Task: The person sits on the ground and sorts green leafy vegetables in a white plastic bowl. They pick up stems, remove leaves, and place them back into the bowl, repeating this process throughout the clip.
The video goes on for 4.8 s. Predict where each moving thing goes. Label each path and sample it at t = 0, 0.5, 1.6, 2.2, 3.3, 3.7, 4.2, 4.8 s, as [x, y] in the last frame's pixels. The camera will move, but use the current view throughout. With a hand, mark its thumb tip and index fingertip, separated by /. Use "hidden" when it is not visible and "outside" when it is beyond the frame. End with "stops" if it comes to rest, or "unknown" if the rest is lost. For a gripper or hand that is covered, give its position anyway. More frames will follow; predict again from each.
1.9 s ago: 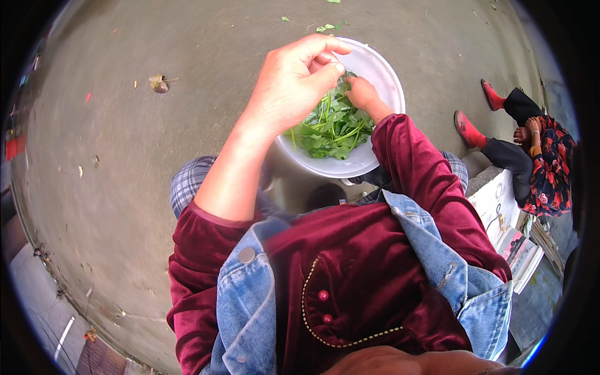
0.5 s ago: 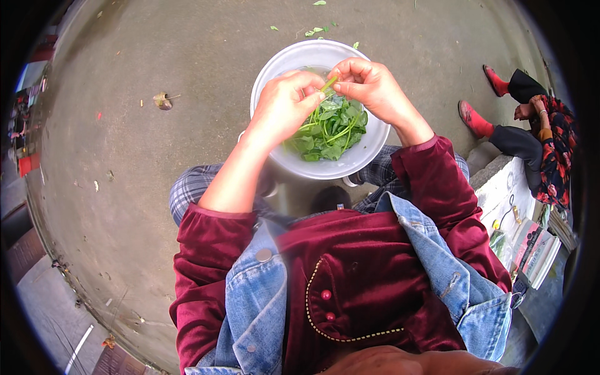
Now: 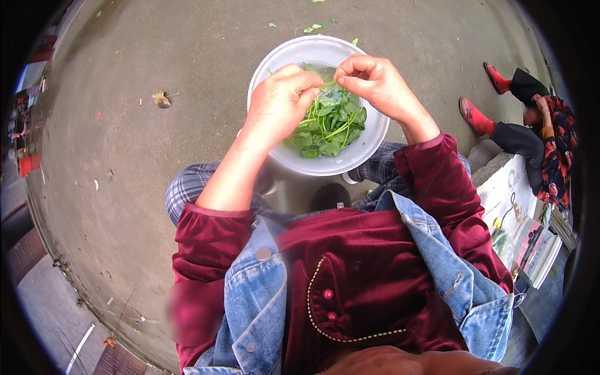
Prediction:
green vegetable stem: [324, 85] [324, 82] [241, 54] [296, 70] [326, 86] [326, 86] [330, 86] [302, 80]
left hand: [312, 92]/[316, 82] [315, 87]/[319, 79] [229, 47]/[233, 42] [301, 72]/[296, 67] [316, 93]/[315, 84] [316, 94]/[315, 85] [325, 95]/[321, 88] [298, 67]/[297, 62]
right hand: [339, 81]/[336, 80] [333, 83]/[334, 86] [393, 48]/[393, 52] [430, 38]/[430, 30] [344, 85]/[341, 83] [342, 86]/[340, 83] [342, 83]/[341, 84] [338, 98]/[336, 97]

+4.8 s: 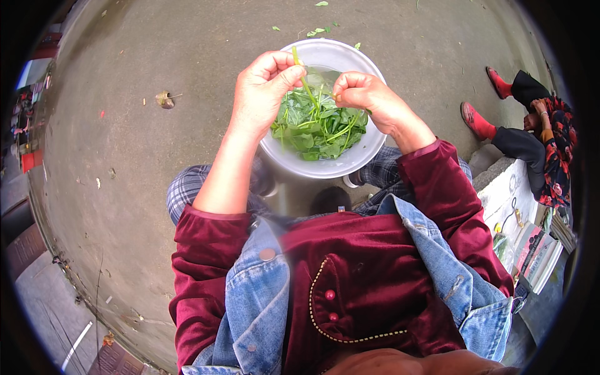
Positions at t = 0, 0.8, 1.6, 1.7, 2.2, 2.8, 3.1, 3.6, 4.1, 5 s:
green vegetable stem: [304, 81] [288, 77] [335, 87] [335, 88] [335, 91] [335, 85] [305, 71] hidden hidden hidden
left hand: [299, 68]/[299, 63] [285, 63]/[288, 57] [329, 96]/[330, 88] [328, 96]/[328, 88] [327, 97]/[328, 88] [327, 91]/[329, 83] [295, 60]/[299, 55] [299, 79]/[301, 59] [306, 86]/[310, 70] [329, 93]/[332, 86]
right hand: [338, 99]/[337, 98] [413, 53]/[414, 56] [372, 66]/[365, 65] [350, 86]/[347, 85] [350, 89]/[346, 90] [342, 82]/[342, 88] [356, 80]/[355, 83] [418, 58]/[415, 48] [348, 131]/[345, 130] [335, 102]/[334, 101]

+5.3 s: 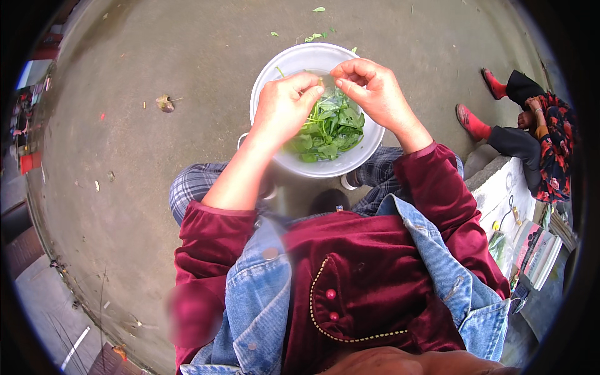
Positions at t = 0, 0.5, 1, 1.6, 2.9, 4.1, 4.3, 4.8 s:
left hand: [319, 91]/[317, 88] [325, 96]/[324, 89] [323, 91]/[326, 84] [318, 90]/[325, 84] [321, 87]/[320, 84] [311, 79]/[317, 81] [317, 81]/[321, 82] [321, 85]/[322, 82]
right hand: [335, 84]/[334, 78] [337, 87]/[336, 83] [336, 85]/[334, 88] [343, 80]/[338, 81] [341, 83]/[337, 87] [412, 46]/[410, 44] [417, 45]/[414, 40] [336, 84]/[332, 81]

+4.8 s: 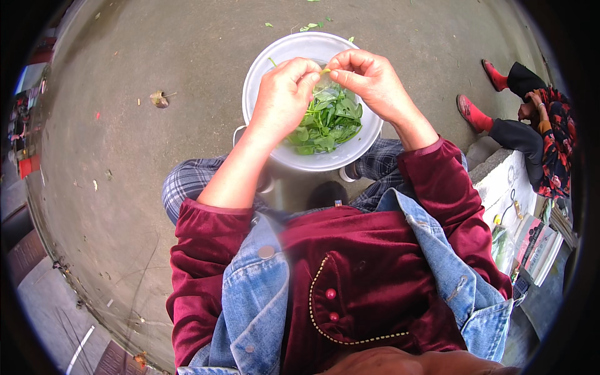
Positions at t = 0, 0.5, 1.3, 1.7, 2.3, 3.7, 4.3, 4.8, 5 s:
green vegetable stem: [323, 71] [328, 77] [307, 56] hidden hidden hidden hidden hidden hidden
pile of leafy greens: [324, 117] [324, 117] [324, 117] [324, 117] [314, 109] [314, 118] [314, 119] [319, 120] [319, 120]
left hand: [316, 76]/[316, 72] [319, 80]/[321, 74] [303, 58]/[307, 55] [300, 68]/[305, 57] [297, 70]/[303, 60] [304, 75]/[309, 67] [300, 75]/[305, 68] [301, 72]/[305, 63] [300, 70]/[303, 58]
right hand: [330, 74]/[327, 71] [335, 78]/[333, 78] [354, 56]/[352, 58] [424, 34]/[424, 26] [326, 145]/[305, 140] [325, 128]/[320, 125] [342, 117]/[337, 117] [312, 85]/[310, 84] [324, 64]/[318, 64]

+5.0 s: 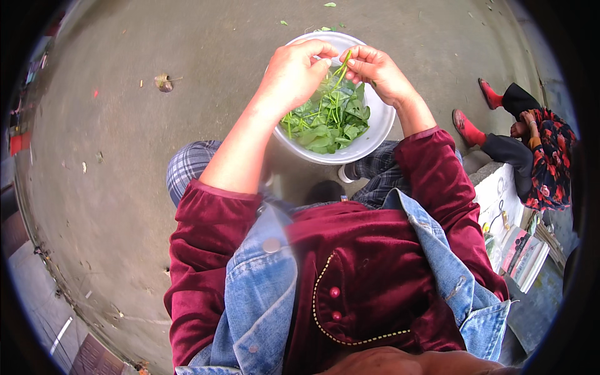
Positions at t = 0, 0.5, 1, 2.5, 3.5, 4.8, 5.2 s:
pile of leafy greens: [328, 113] [328, 113] [328, 113] [328, 113] [328, 113] [339, 101] [333, 117]
left hand: [328, 64]/[332, 53] [344, 79]/[343, 67] [340, 77]/[336, 70] [339, 73]/[339, 65] [339, 75]/[342, 67] [331, 58]/[335, 48] [326, 62]/[333, 51]
right hand: [346, 62]/[340, 62] [349, 72]/[349, 66] [359, 65]/[352, 67] [359, 64]/[355, 63] [357, 68]/[350, 70] [301, 141]/[279, 129] [354, 95]/[353, 92]

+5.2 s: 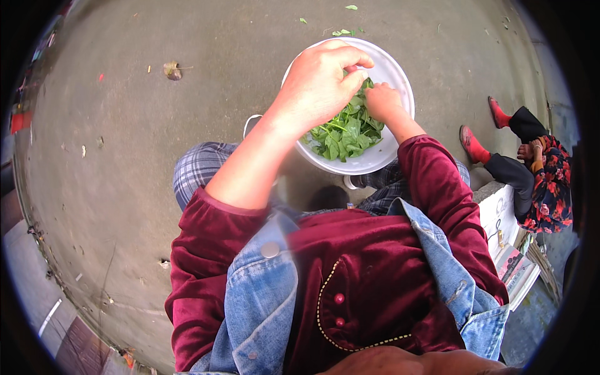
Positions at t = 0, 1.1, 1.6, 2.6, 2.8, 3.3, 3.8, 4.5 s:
pile of leafy greens: [347, 124] [345, 124] [343, 123] [339, 122] [343, 123] [354, 115] [339, 100] [357, 128]
left hand: [359, 74]/[367, 63] [357, 81]/[363, 71] [357, 79]/[362, 70] [351, 84]/[358, 76] [357, 82]/[363, 74] [361, 91]/[368, 82] [318, 2]/outside [364, 96]/[369, 79]
right hand: [370, 104]/[369, 100] [332, 119]/[328, 118] [358, 77]/[360, 74] [341, 130]/[340, 108] [342, 114]/[335, 112] [317, 129]/[315, 126] [315, 148]/[315, 145] [376, 97]/[362, 85]

